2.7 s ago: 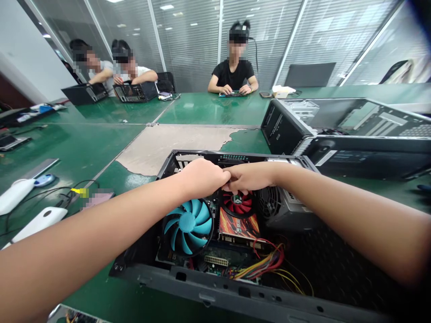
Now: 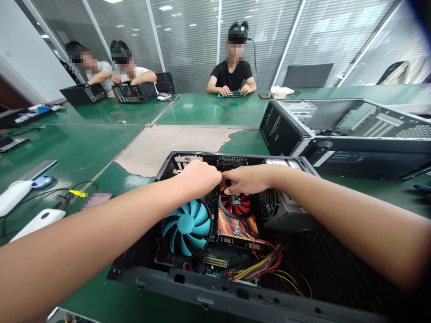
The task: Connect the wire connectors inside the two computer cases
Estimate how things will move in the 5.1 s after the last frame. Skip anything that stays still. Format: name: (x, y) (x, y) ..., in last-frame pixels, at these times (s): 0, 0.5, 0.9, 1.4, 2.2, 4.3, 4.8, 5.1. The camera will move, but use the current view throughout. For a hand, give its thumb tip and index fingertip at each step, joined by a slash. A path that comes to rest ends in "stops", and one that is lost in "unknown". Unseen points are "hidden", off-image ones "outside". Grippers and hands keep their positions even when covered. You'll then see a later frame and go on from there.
black computer case with blue and red fans: (244, 235) (244, 235) (244, 235) (244, 235) (244, 235) (238, 237) (234, 232) (221, 211)
left hand: (208, 180)/(209, 181) (209, 181)/(209, 183) (209, 181)/(208, 183) (209, 181)/(208, 183) (211, 188)/(206, 187) (153, 283)/(158, 268) (156, 275)/(158, 262) (157, 235)/(152, 229)

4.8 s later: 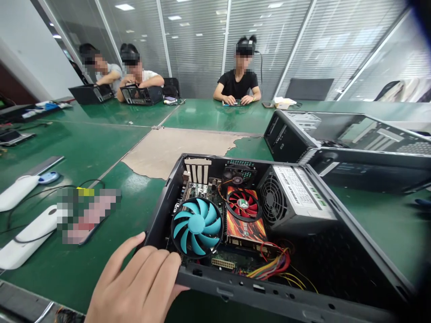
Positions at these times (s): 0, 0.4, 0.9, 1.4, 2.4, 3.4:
black computer case with blue and red fans: (251, 235) (239, 214) (201, 160) (177, 142) (172, 127) (176, 125)
computer case with bare silver interior: (349, 151) (349, 151) (349, 151) (349, 151) (349, 151) (362, 151)
left hand: (178, 274)/(178, 261) (176, 234)/(171, 229) (162, 172)/(154, 166) (190, 157)/(183, 137) (178, 134)/(172, 124) (211, 230)/(211, 232)

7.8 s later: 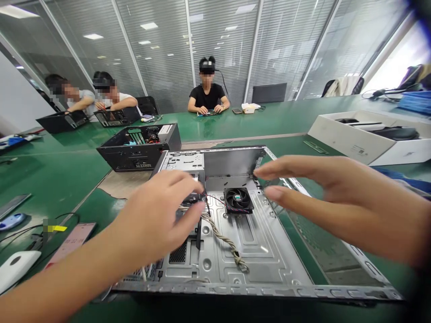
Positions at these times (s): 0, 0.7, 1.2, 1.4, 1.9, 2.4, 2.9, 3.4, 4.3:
twisted beige wire bundle: (220, 235) (220, 235) (206, 209) (205, 209) (200, 210) (200, 195) (201, 183) (191, 166) (204, 180)
left hand: (197, 203)/(201, 193) (203, 194)/(200, 195) (192, 217)/(192, 216) (194, 214)/(192, 217) (192, 221)/(184, 212) (196, 206)/(193, 205) (207, 201)/(193, 197) (206, 163)/(202, 169) (217, 173)/(204, 188)

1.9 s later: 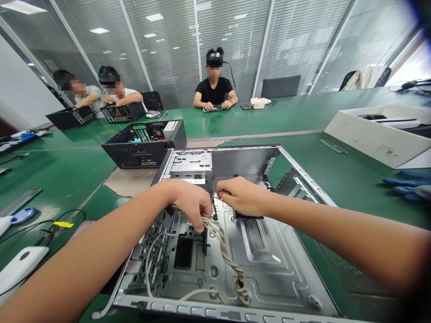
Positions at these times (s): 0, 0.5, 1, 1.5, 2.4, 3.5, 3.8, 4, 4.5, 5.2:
twisted beige wire bundle: (215, 228) (215, 208) (216, 193) (204, 172) (221, 190) (212, 202) (217, 204) (216, 204) (218, 206) (215, 208)
left hand: (200, 228)/(192, 218) (204, 211)/(201, 211) (217, 207)/(202, 202) (216, 164)/(211, 170) (229, 175)/(214, 191) (219, 162)/(210, 161) (219, 169)/(219, 165) (220, 169)/(219, 168) (220, 171)/(219, 169) (223, 177)/(217, 168)
right hand: (223, 194)/(224, 203) (218, 220)/(221, 217) (229, 187)/(230, 191) (227, 173)/(227, 176) (227, 161)/(230, 172) (214, 168)/(220, 179) (217, 164)/(225, 177) (216, 165)/(224, 178) (218, 172)/(223, 182) (217, 180)/(225, 181)

